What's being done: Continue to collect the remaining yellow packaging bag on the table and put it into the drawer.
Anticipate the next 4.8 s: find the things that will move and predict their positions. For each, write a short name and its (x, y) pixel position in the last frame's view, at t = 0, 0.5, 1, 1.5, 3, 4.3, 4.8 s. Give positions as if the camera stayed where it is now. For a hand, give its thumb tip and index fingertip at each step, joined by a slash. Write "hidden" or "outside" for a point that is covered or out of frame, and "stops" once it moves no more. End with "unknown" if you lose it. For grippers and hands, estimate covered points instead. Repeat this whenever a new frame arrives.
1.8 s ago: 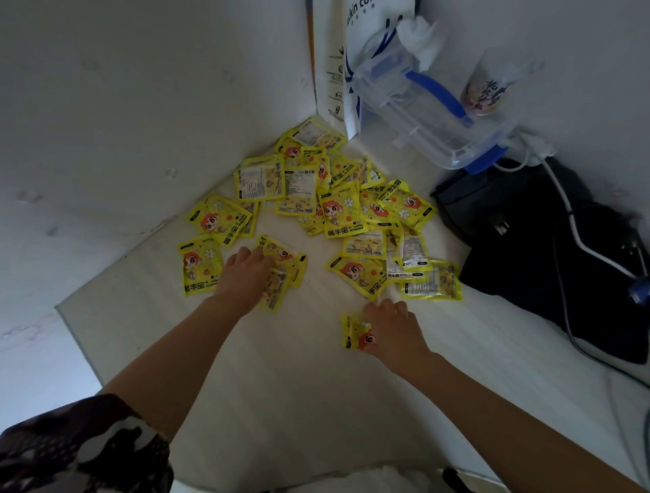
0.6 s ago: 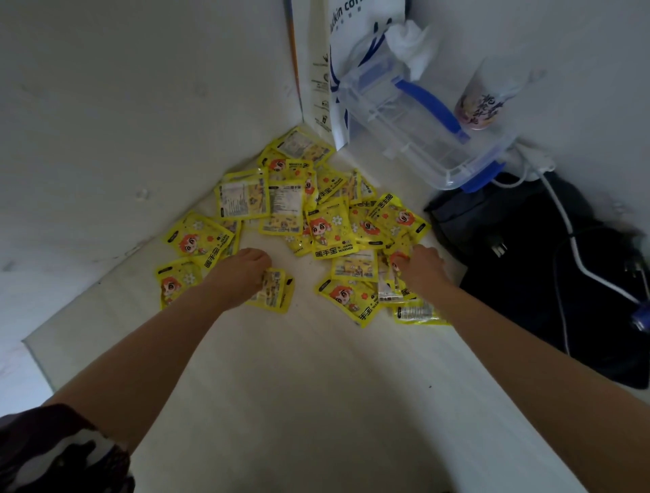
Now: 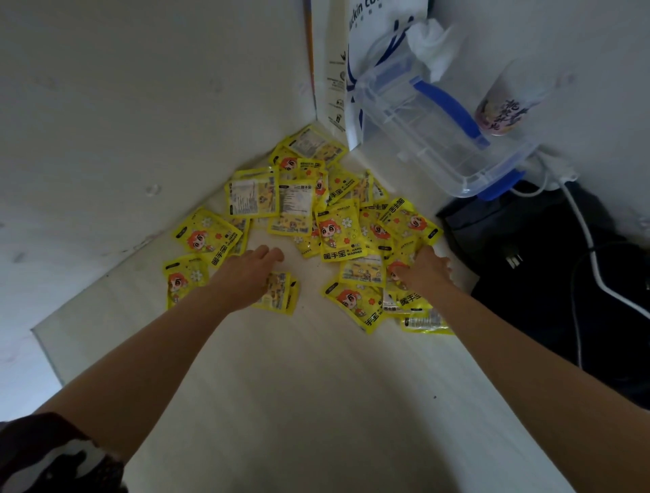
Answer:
bunch of yellow packets: (276, 291) (270, 298) (310, 258) (334, 239) (353, 266) outside outside
bunch of yellow packets: (403, 269) (407, 278) (420, 298) (423, 316) (439, 351) outside outside
left hand: (268, 282)/(277, 260) (268, 298)/(266, 280) (312, 256)/(309, 246) (333, 230)/(321, 233) (355, 264)/(340, 253) outside outside
right hand: (394, 267)/(416, 257) (401, 278)/(420, 251) (416, 317)/(418, 298) (419, 332)/(413, 310) (431, 347)/(435, 334) outside outside

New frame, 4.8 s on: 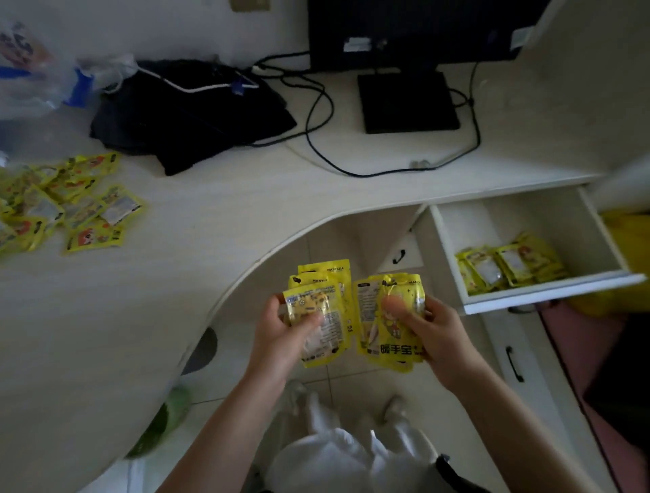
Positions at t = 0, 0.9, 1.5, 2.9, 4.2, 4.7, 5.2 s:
bunch of yellow packets: (320, 315) (578, 296) (530, 245) (495, 224) (515, 249) hidden hidden
bunch of yellow packets: (392, 318) (611, 315) (564, 250) (490, 232) (490, 232) hidden hidden
left hand: (325, 314)/(306, 300) (535, 299)/(512, 282) (504, 260)/(489, 252) (479, 254)/(464, 238) (378, 385)/(363, 377) (243, 402)/(229, 394) (132, 359)/(122, 352)
right hand: (392, 306)/(392, 304) (619, 302)/(610, 299) (563, 240)/(566, 242) (530, 235)/(524, 227) (413, 310)/(390, 299) (291, 322)/(276, 308) (163, 269)/(149, 264)

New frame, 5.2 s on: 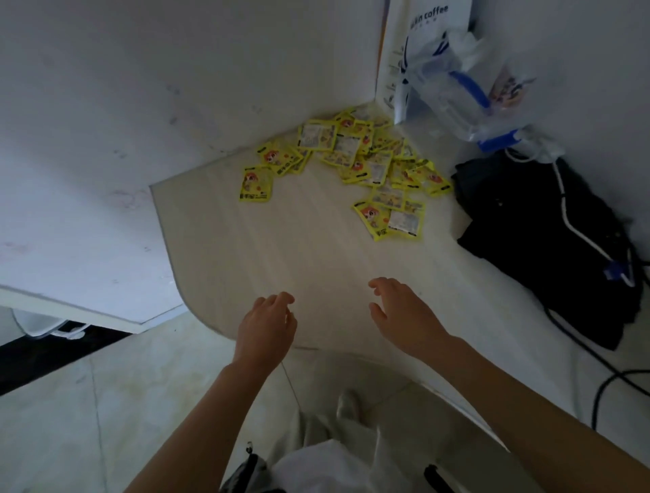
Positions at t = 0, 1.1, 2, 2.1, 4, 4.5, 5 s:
bunch of yellow packets: (256, 184) (256, 181) (267, 197) (263, 191) hidden (279, 150) (284, 179)
bunch of yellow packets: (406, 219) (405, 219) (409, 227) (413, 221) (390, 194) (392, 196) (386, 214)
bunch of yellow packets: (299, 161) (299, 161) (299, 161) (299, 161) (299, 161) (299, 161) (300, 199)
left hand: (290, 310)/(292, 296) (250, 179)/(234, 177) (270, 200)/(259, 192) (268, 195)/(259, 190) unknown
right hand: (372, 298)/(369, 280) (404, 211)/(423, 208) (399, 219)/(410, 225) (406, 216)/(410, 220) (389, 188)/(392, 184) (392, 191)/(392, 187) (385, 209)/(395, 199)

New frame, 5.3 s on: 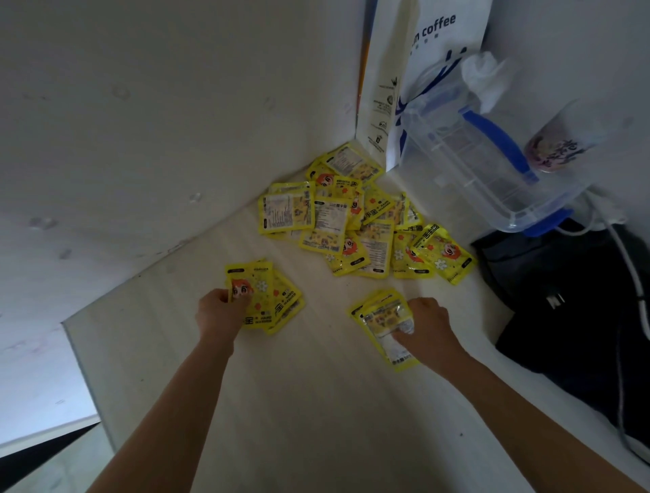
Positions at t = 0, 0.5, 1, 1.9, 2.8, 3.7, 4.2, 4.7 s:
bunch of yellow packets: (252, 295) (267, 286) (276, 278) (276, 342) outside outside outside outside
bunch of yellow packets: (390, 326) (380, 325) (374, 324) (402, 355) outside outside outside outside
bunch of yellow packets: (282, 308) (285, 310) (283, 302) (272, 279) stops
left hand: (249, 288)/(243, 299) (273, 286)/(247, 283) (280, 288)/(257, 266) (292, 345)/(273, 330) outside outside outside outside
right hand: (393, 331)/(404, 313) (386, 327)/(392, 309) (381, 325)/(386, 304) (397, 357)/(401, 338) outside outside outside outside

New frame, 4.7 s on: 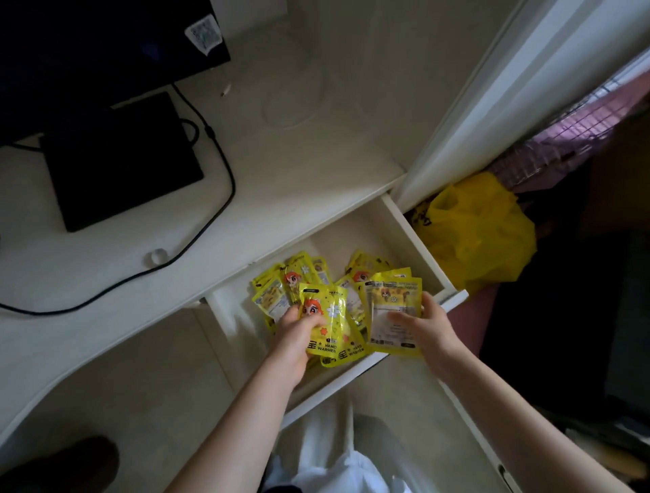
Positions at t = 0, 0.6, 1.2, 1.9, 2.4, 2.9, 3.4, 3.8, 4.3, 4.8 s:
bunch of yellow packets: (325, 320) (326, 264) (335, 259) (339, 257) (339, 257) (339, 257) hidden hidden hidden hidden
bunch of yellow packets: (393, 315) (361, 251) (370, 256) (379, 256) (379, 256) hidden hidden hidden hidden hidden
left hand: (333, 320)/(318, 303) (332, 262)/(314, 256) (336, 279)/(320, 263) (315, 359)/(307, 345) outside/(221, 489) outside outside outside outside outside
right hand: (388, 314)/(396, 298) (361, 254)/(363, 243) (378, 262)/(376, 258) (375, 313)/(362, 291) (270, 433)/(250, 412) outside outside outside outside outside

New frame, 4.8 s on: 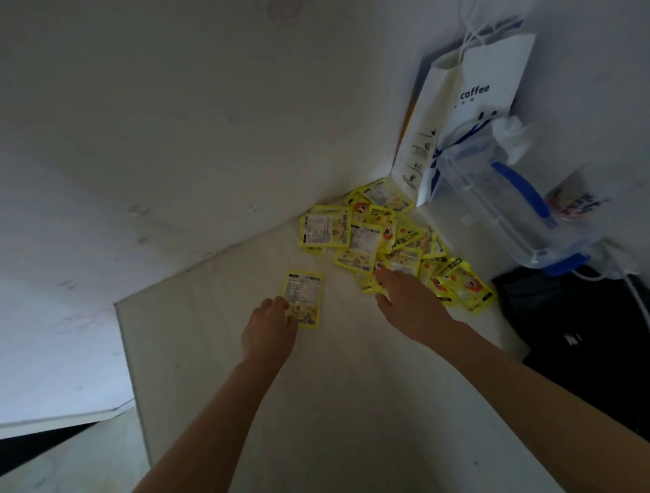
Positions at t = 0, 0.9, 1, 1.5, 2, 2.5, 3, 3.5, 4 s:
bunch of yellow packets: (303, 299) (304, 296) (303, 295) (299, 280) (314, 236) (322, 244) (327, 237) (312, 231) (327, 210)
bunch of yellow packets: (325, 229) (320, 229) (321, 230) (352, 223) (374, 245) (360, 247) (359, 241) (379, 235) (390, 229)
left hand: (292, 314)/(287, 307) (310, 304)/(285, 277) (310, 303)/(289, 280) (302, 288)/(295, 280) (324, 240)/(315, 232) (324, 244)/(314, 242) (332, 238)/(328, 232) (313, 234)/(307, 223) (323, 216)/(324, 206)
right hand: (378, 291)/(378, 278) (327, 231)/(324, 208) (330, 229)/(324, 209) (353, 225)/(361, 217) (371, 240)/(376, 244) (366, 243)/(377, 240) (363, 238)/(370, 238) (380, 230)/(387, 227) (390, 225)/(403, 211)

